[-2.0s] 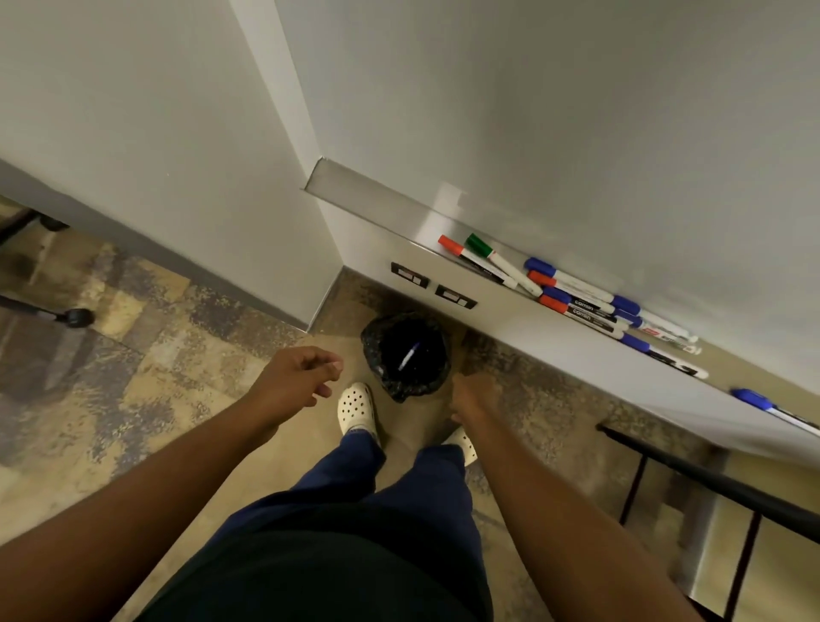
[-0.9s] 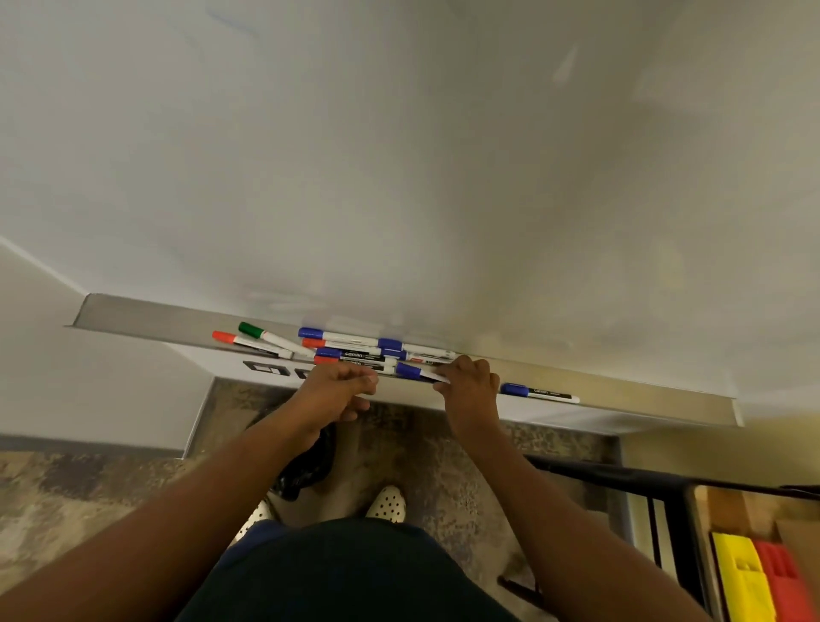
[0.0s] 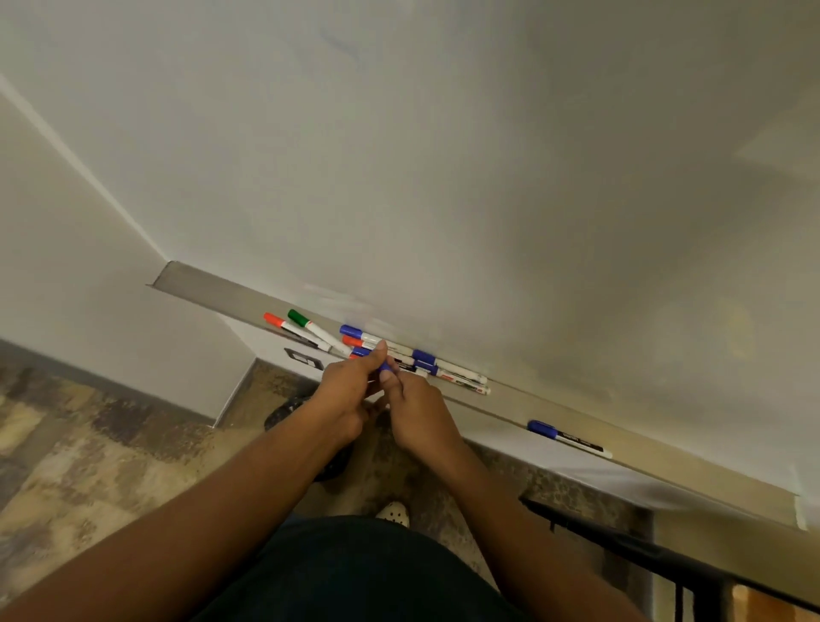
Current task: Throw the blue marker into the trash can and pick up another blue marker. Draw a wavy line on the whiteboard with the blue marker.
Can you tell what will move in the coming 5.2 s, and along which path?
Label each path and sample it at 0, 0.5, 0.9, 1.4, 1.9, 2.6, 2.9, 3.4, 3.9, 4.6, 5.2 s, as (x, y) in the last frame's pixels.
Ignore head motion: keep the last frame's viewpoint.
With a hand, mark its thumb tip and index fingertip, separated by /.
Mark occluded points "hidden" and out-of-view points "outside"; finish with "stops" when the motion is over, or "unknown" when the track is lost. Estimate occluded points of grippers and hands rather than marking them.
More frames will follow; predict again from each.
blue marker with black label: (388, 373) (337, 399) (225, 272) outside outside (153, 87) outside outside (214, 19) outside outside
blue marker cap: (383, 367) (235, 293) (154, 88) outside outside outside outside outside outside outside outside
left hand: (388, 346)/(395, 361) (229, 266)/(246, 287) (101, 27)/(145, 47) outside outside outside outside outside outside outside outside
right hand: (386, 366)/(377, 372) (335, 397)/(312, 383) (210, 276)/(191, 218) outside outside (142, 43)/(133, 43) outside outside outside unknown

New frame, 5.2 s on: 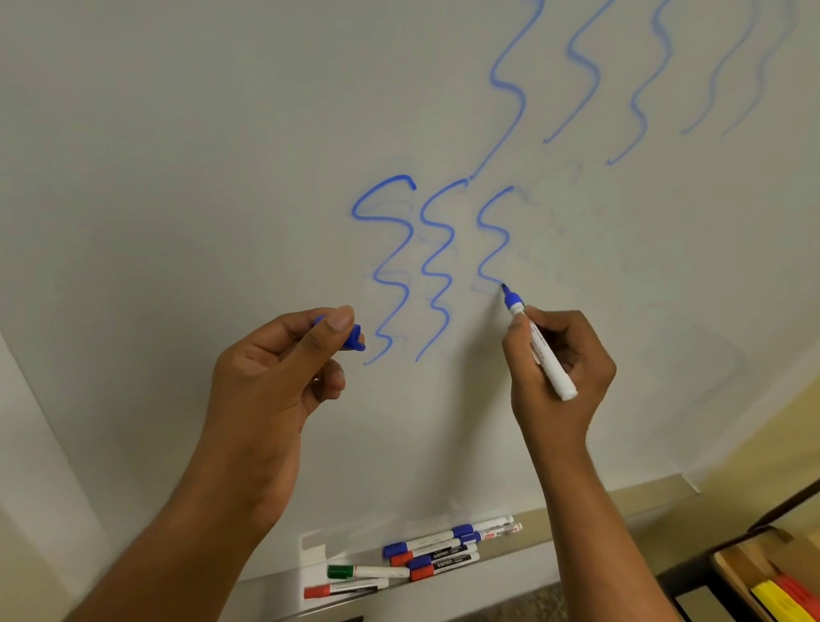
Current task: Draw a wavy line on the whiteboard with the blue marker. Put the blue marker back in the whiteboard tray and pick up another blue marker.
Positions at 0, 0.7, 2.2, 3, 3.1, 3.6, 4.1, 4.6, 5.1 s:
blue marker with black label: (538, 344) (615, 242) (633, 272) (592, 405) (600, 420) (514, 465) (505, 429) (568, 465) (634, 493)
blue marker cap: (348, 336) (370, 341) (410, 351) (417, 376) (413, 388) (416, 423) (433, 412) (522, 458) (612, 487)
left hand: (342, 318)/(351, 317) (361, 325)/(369, 321) (388, 343)/(390, 335) (396, 363)/(402, 361) (397, 375)/(403, 369) (410, 405)/(420, 396) (444, 413)/(448, 406) (509, 463)/(510, 459) (585, 504)/(569, 485)
right hand: (519, 321)/(518, 327) (603, 210)/(601, 225) (617, 250)/(616, 267) (560, 385)/(558, 390) (561, 390)/(558, 395) (480, 435)/(467, 420) (494, 412)/(467, 418) (560, 454)/(526, 469) (640, 501)/(635, 497)

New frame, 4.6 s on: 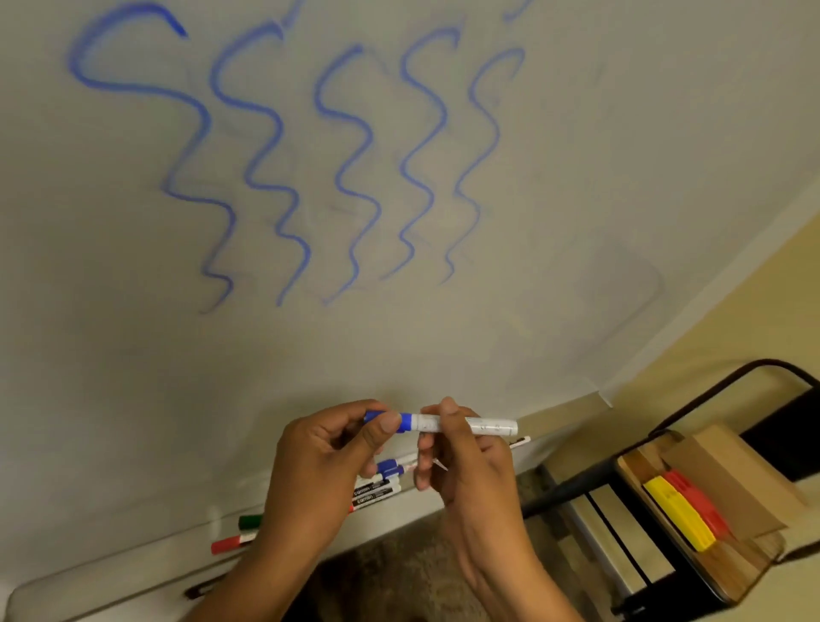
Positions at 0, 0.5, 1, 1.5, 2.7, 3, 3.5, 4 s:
blue marker with black label: (441, 423) (541, 423) (522, 418) (516, 426) stops
blue marker with red logo: (414, 466) (414, 466) (414, 466) (414, 466) (419, 468) (423, 460) (444, 469) (428, 499)
blue marker cap: (383, 421) (520, 421) (511, 421) (507, 429) stops
blue and white marker cap: (393, 472) (393, 472) (393, 472) (393, 472) (394, 473) (402, 462) (431, 459) (359, 495)
left hand: (389, 419)/(395, 412) (497, 436)/(484, 418) (484, 438)/(476, 435) (480, 443)/(469, 440) (429, 485)/(410, 480) (429, 475)/(417, 475) (442, 444)/(443, 454) (350, 474)/(371, 481)
right hand: (447, 404)/(417, 419) (550, 428)/(547, 424) (530, 416)/(531, 416) (523, 426)/(522, 427) (442, 463)/(433, 458) (452, 455)/(442, 452) (453, 471)/(446, 471) (433, 486)/(441, 517)

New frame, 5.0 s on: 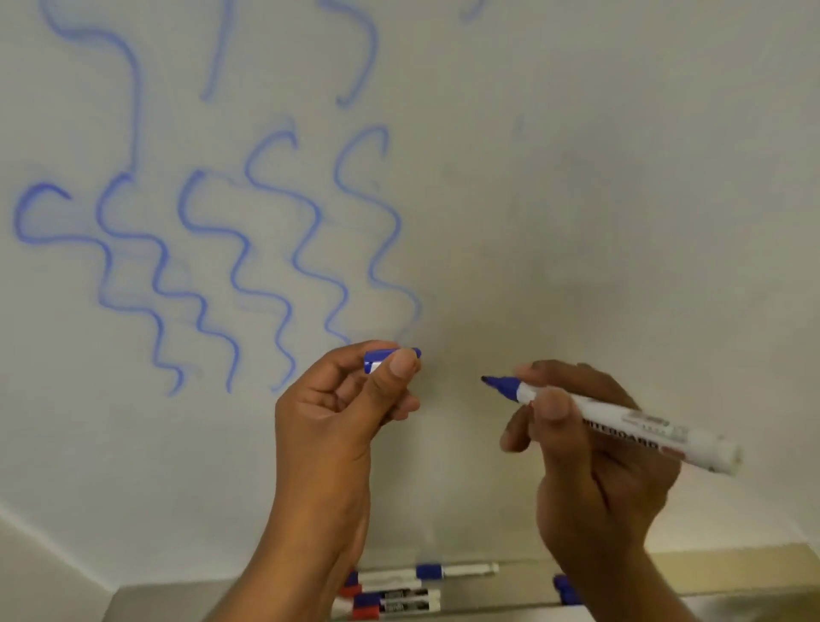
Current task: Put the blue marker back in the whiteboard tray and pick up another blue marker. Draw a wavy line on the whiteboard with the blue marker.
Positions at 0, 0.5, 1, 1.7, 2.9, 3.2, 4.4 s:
blue marker with red logo: (612, 422) (616, 206) (524, 305) (651, 292) outside (765, 279) (765, 315)
blue and white marker cap: (388, 359) (366, 283) (350, 295) (393, 302) (433, 328) (423, 324) (442, 342)
left hand: (409, 361)/(405, 353) (385, 282)/(409, 284) (369, 290)/(390, 295) (414, 299)/(426, 306) (453, 327)/(461, 331) (441, 323)/(452, 329) (463, 340)/(472, 342)
right hand: (563, 379)/(534, 370) (561, 169)/(559, 158) (491, 270)/(487, 262) (608, 250)/(596, 246) outside/(805, 97) (719, 238)/(709, 233) (727, 275)/(714, 273)

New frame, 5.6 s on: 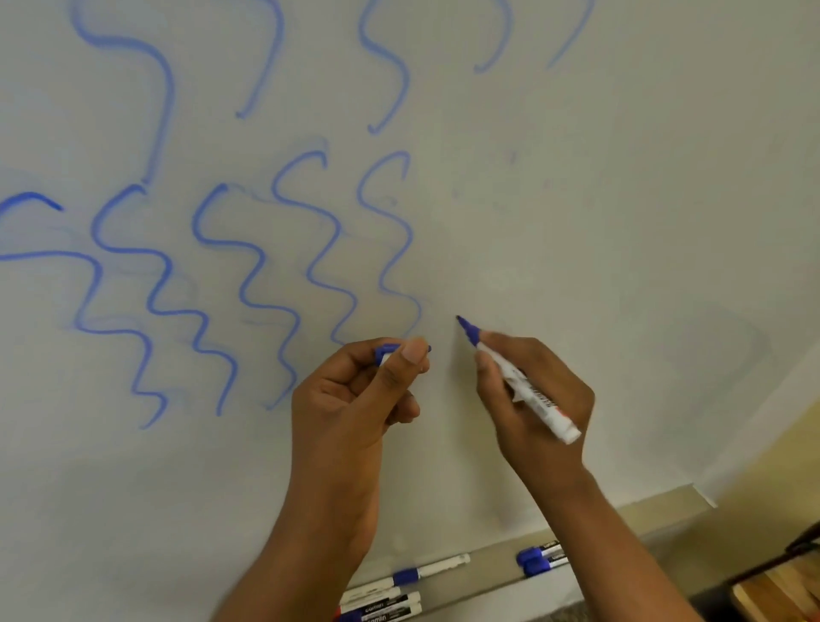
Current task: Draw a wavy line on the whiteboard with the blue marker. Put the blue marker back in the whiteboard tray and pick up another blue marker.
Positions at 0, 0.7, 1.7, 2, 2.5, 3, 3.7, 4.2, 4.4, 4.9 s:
blue marker with red logo: (519, 381) (581, 405) (615, 334) (608, 401) (569, 454) (564, 452) (492, 426) (538, 442) (580, 461) (573, 524)
blue and white marker cap: (398, 351) (410, 360) (426, 358) (444, 360) (449, 374) (447, 398) (437, 393) (513, 420) (553, 430) (545, 524)
left hand: (419, 348)/(424, 349) (427, 354)/(430, 355) (441, 353)/(443, 354) (455, 360)/(455, 361) (458, 370)/(463, 374) (450, 385)/(469, 398) (447, 389)/(454, 395) (517, 420)/(520, 424) (561, 431)/(552, 438) (535, 530)/(526, 522)
right hand: (493, 354)/(489, 341) (553, 378)/(542, 372) (591, 301)/(577, 298) (582, 372)/(571, 369) (536, 434)/(525, 435) (541, 434)/(526, 429) (511, 444)/(506, 427) (554, 448)/(529, 472) (583, 464)/(559, 491) (602, 523)/(600, 509)

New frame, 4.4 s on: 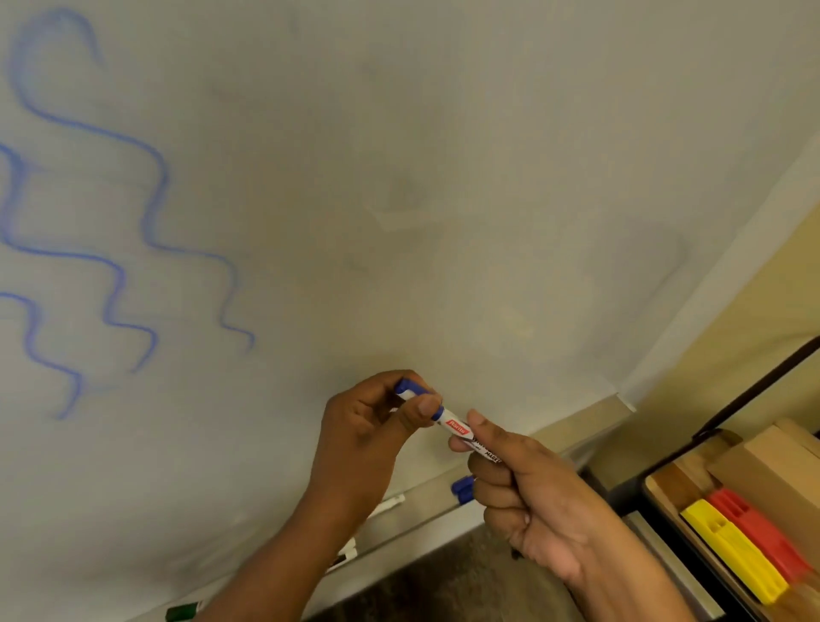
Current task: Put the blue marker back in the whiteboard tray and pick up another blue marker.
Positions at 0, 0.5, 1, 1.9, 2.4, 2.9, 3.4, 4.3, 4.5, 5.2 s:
blue marker with red logo: (454, 425) (491, 459) (479, 454) (452, 509) (318, 574) outside outside hidden hidden hidden
white marker with blue cap: (384, 505) (384, 505) (384, 505) (384, 505) (384, 505) (384, 505) (384, 505) (361, 518) (384, 515) (390, 546)
blue and white marker cap: (416, 396) (461, 466) (457, 463) (426, 516) (297, 576) outside outside hidden hidden hidden
left hand: (438, 390)/(435, 396) (455, 470)/(449, 462) (453, 471)/(449, 472) (413, 506)/(399, 520) (301, 561)/(300, 545) outside outside (334, 608)/(338, 595) (351, 588)/(351, 577) (370, 525)/(386, 526)
right hand: (467, 421)/(447, 450) (520, 453)/(520, 438) (504, 444)/(505, 440) (485, 503)/(489, 510) (325, 578)/(327, 591) outside outside (389, 527)/(375, 514) (401, 521)/(392, 516) (382, 548)/(375, 555)

